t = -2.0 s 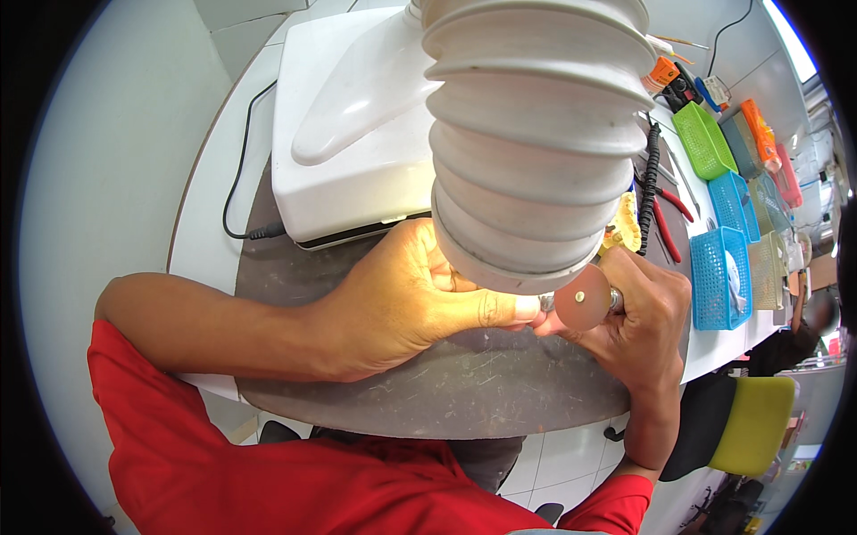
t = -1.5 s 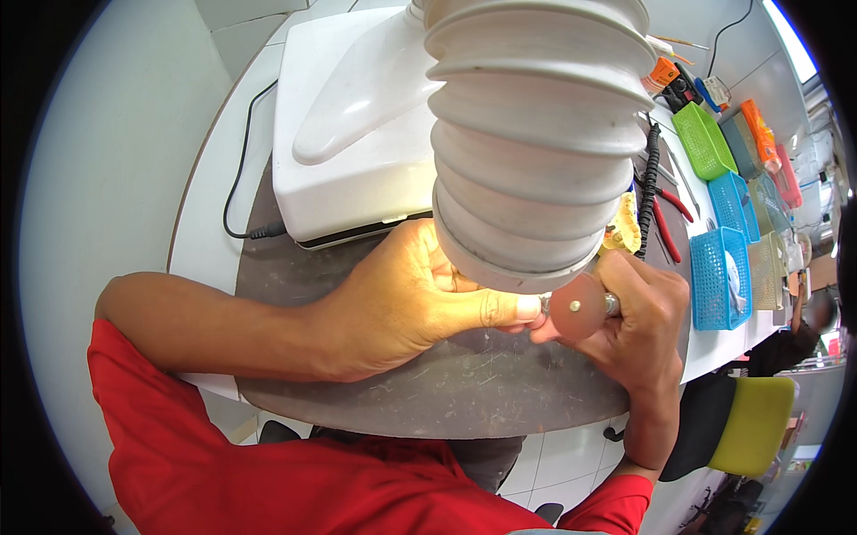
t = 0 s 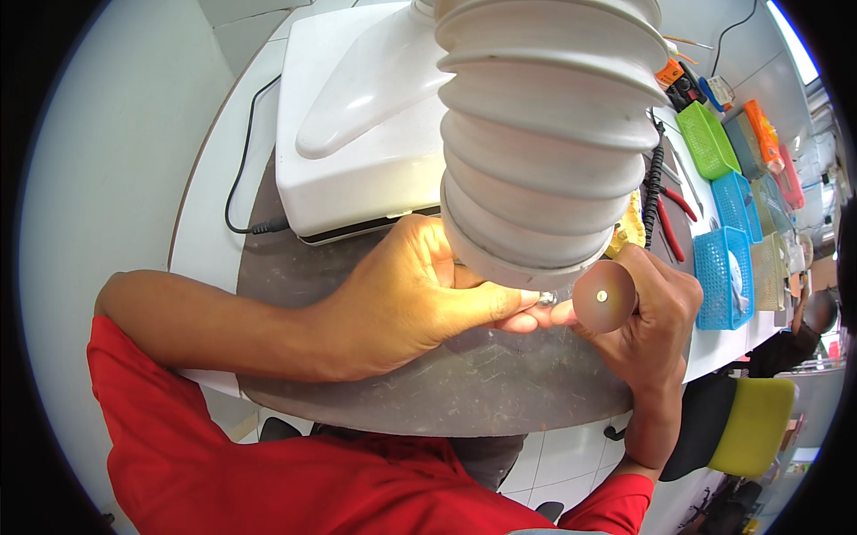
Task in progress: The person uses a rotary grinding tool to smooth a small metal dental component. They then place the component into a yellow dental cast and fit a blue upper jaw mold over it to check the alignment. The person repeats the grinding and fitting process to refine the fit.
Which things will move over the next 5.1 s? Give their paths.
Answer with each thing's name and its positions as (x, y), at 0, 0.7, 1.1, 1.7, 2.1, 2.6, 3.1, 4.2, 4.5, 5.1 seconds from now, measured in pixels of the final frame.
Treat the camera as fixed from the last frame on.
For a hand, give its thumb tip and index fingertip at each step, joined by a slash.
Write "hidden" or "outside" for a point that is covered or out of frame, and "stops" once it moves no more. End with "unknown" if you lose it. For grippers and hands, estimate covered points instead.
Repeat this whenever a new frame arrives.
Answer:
left hand: (535, 294)/(546, 279) (544, 304)/(558, 279) (547, 299)/(560, 283) (544, 291)/(558, 282) (546, 294)/(556, 282) (541, 296)/(558, 269) (535, 288)/(554, 263) (541, 293)/(553, 273) stops
right hand: (546, 312)/(613, 284) (554, 303)/(617, 286) (556, 299)/(609, 286) (551, 297)/(615, 296) (555, 299)/(614, 292) (559, 299)/(610, 286) (537, 335)/(610, 290) unknown

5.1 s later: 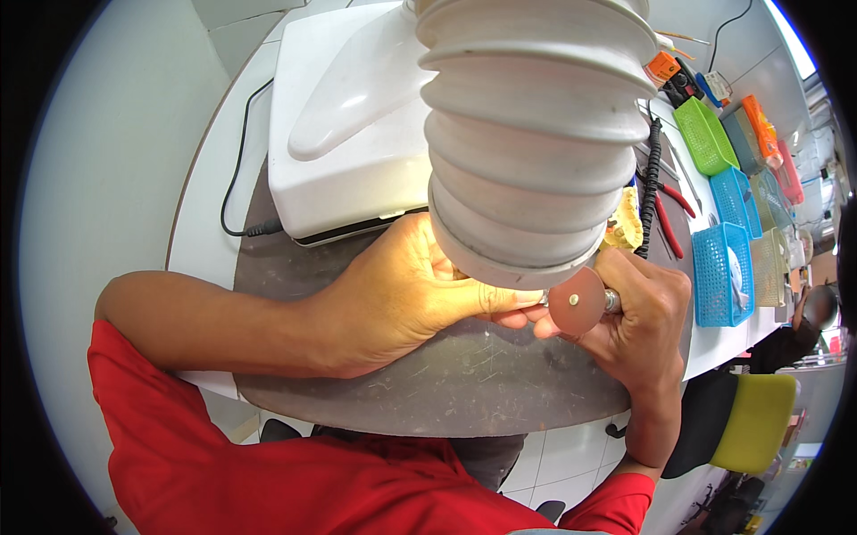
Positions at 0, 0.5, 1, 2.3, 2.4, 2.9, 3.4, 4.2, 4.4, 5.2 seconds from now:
left hand: (527, 293)/(548, 275) (520, 294)/(543, 263) (525, 296)/(540, 258) (538, 308)/(551, 264) (537, 307)/(552, 266) (526, 303)/(540, 271) (531, 312)/(541, 272) (532, 297)/(538, 284) (534, 297)/(540, 287) (527, 296)/(542, 262)
right hand: (523, 327)/(604, 299) (540, 319)/(606, 286) (543, 316)/(612, 283) (544, 315)/(616, 285) (542, 316)/(615, 285) (536, 321)/(603, 283) (538, 318)/(581, 277) (537, 326)/(596, 292) (535, 321)/(596, 292) (532, 327)/(607, 298)

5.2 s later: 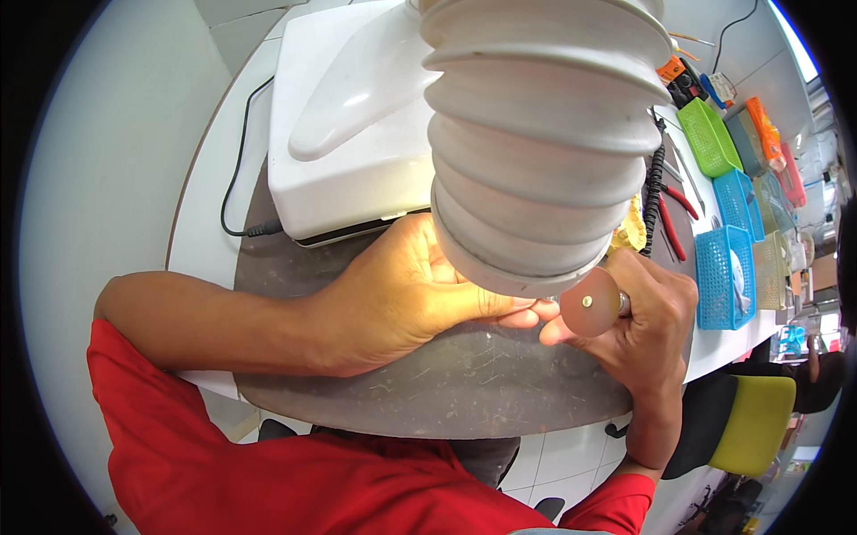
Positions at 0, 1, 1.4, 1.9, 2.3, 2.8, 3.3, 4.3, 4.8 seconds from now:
rotary grinding handpiece with disc: (619, 304) (607, 305) (610, 305) (632, 286) (635, 282) (646, 277) (691, 239) (675, 269) (675, 269)
small metal dental crown piece: (550, 298) (543, 304) (545, 305) (543, 305) (541, 304) (539, 303) (528, 320) (519, 292) (541, 314)
yellow dental cast: (631, 227) (631, 227) (631, 227) (631, 227) (631, 227) (631, 227) (631, 227) (628, 237) (548, 359)
left hand: (529, 301)/(545, 265) (535, 318)/(550, 273) (537, 314)/(552, 269) (525, 292)/(539, 258) (525, 292)/(534, 264) (521, 298)/(533, 267) (521, 313)/(528, 304) (517, 301)/(525, 282) (517, 318)/(530, 269)
right hand: (534, 331)/(610, 301) (535, 322)/(585, 289) (533, 328)/(595, 292) (544, 328)/(629, 283) (547, 327)/(628, 277) (564, 304)/(639, 269) (680, 237)/(688, 203) (628, 260)/(641, 226) (551, 347)/(572, 318)

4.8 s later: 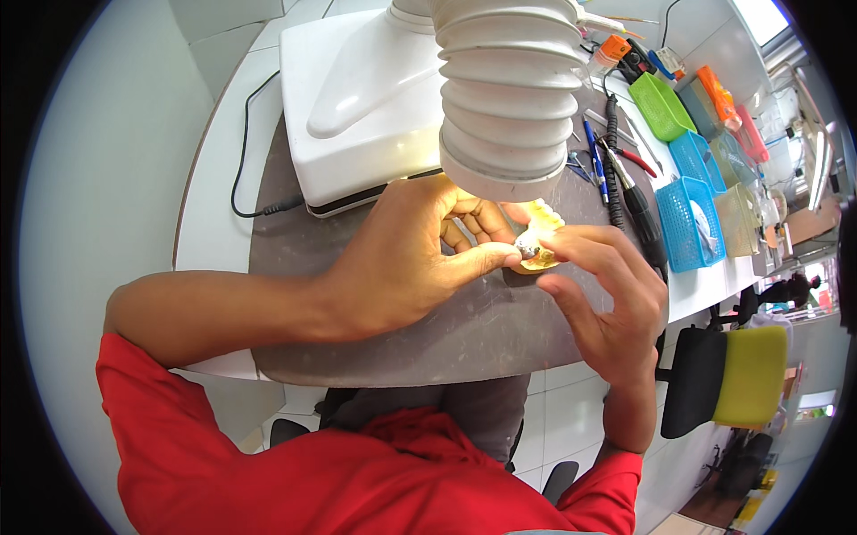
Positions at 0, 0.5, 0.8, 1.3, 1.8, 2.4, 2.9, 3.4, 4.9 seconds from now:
small metal dental crown piece: (528, 250) (539, 248) (537, 250) (533, 248) (531, 244) (550, 242) (548, 236) (547, 239) hidden
yellow dental cast: (540, 238) (527, 239) (525, 238) (523, 238) (519, 241) (514, 251) (523, 247) (531, 247) (546, 234)
left hand: (508, 255)/(513, 216) (505, 250)/(510, 228) (509, 254)/(515, 236) (506, 262)/(516, 235) (514, 268)/(512, 230) (514, 266)/(522, 229) (517, 260)/(522, 226) (527, 265)/(526, 229) (503, 284)/(507, 222)
right hand: (540, 277)/(553, 247) (561, 256)/(558, 241) (557, 256)/(555, 241) (552, 254)/(550, 238) (548, 250)/(550, 238) (563, 246)/(562, 233) (537, 285)/(568, 226) (516, 288)/(563, 235) (509, 291)/(540, 245)

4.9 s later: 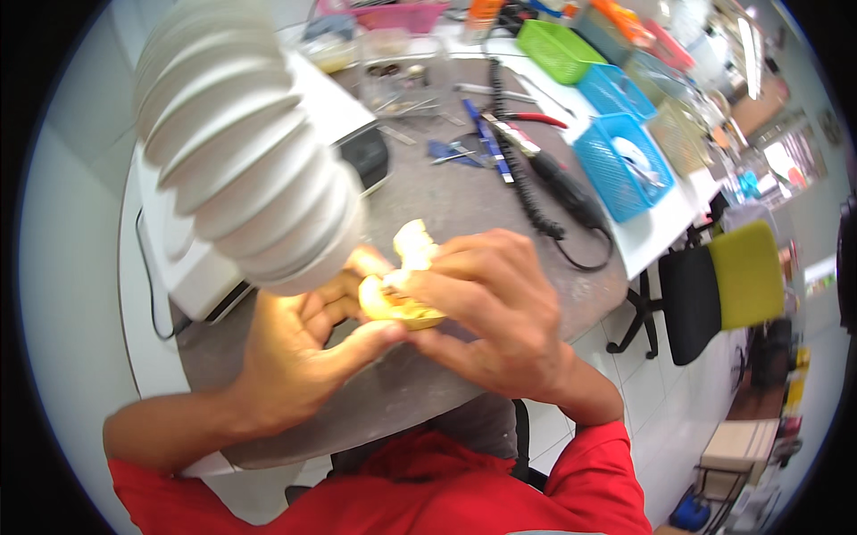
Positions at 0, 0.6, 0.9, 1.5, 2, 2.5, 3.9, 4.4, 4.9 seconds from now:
small metal dental crown piece: hidden (401, 281) (403, 274) (404, 257) hidden hidden (424, 252) stops
yellow dental cast: (403, 284) (412, 289) (415, 291) (409, 301) (403, 299) (402, 296) (412, 283) stops
blue upper jaw mold: (636, 162) (613, 180) (597, 194) (545, 233) (452, 297) (452, 285) (461, 256) (457, 254) (466, 257)
left hand: (400, 332)/(387, 263) (389, 306)/(395, 253) (378, 288)/(395, 230) (371, 266)/(406, 228) (368, 255)/(403, 254) (398, 277)/(414, 246) (414, 325)/(374, 228) (418, 321)/(383, 224) (419, 326)/(388, 236)
right hand: (416, 330)/(418, 283) (623, 145)/(659, 166) (624, 139)/(654, 150) (559, 277)/(557, 157) (493, 339)/(440, 245) (492, 320)/(425, 244) (471, 318)/(470, 206) (454, 325)/(471, 188) (461, 339)/(485, 193)

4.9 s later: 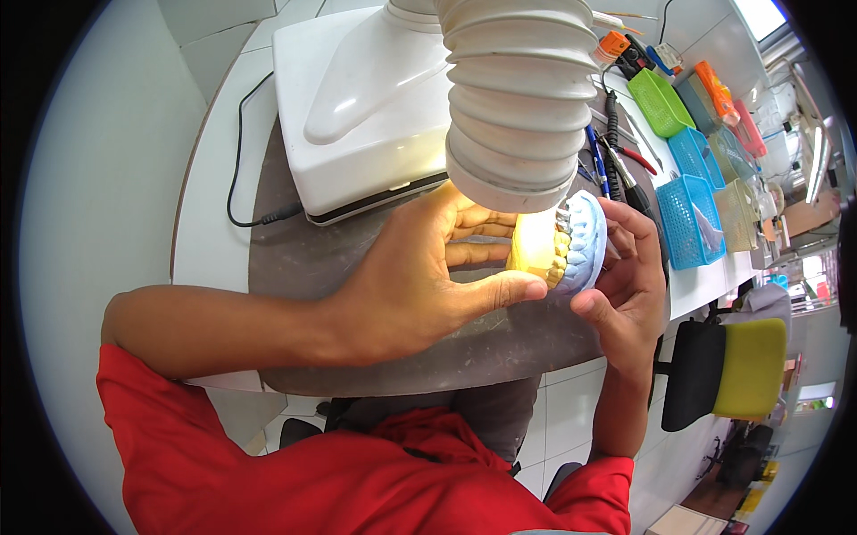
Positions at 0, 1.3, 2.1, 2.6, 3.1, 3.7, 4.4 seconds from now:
small metal dental crown piece: (562, 221) (548, 238) (528, 253) (544, 264) (601, 301) (593, 309) (543, 234)
yellow dental cast: (538, 249) (528, 257) (520, 278) (542, 291) (565, 311) (557, 320) (535, 261)
blue upper jaw mold: (584, 243) (574, 248) (552, 242) (563, 244) (579, 264) (577, 274) (573, 233)
left hand: (543, 287)/(522, 204) (531, 327)/(515, 181) (536, 330)/(501, 202) (536, 343)/(527, 222) (524, 328)/(529, 221) (507, 317)/(575, 234) (535, 293)/(511, 212)
right hand: (566, 310)/(603, 199) (556, 306)/(595, 233) (501, 306)/(572, 221) (519, 303)/(584, 220) (534, 340)/(614, 239) (522, 347)/(609, 247) (504, 282)/(586, 190)

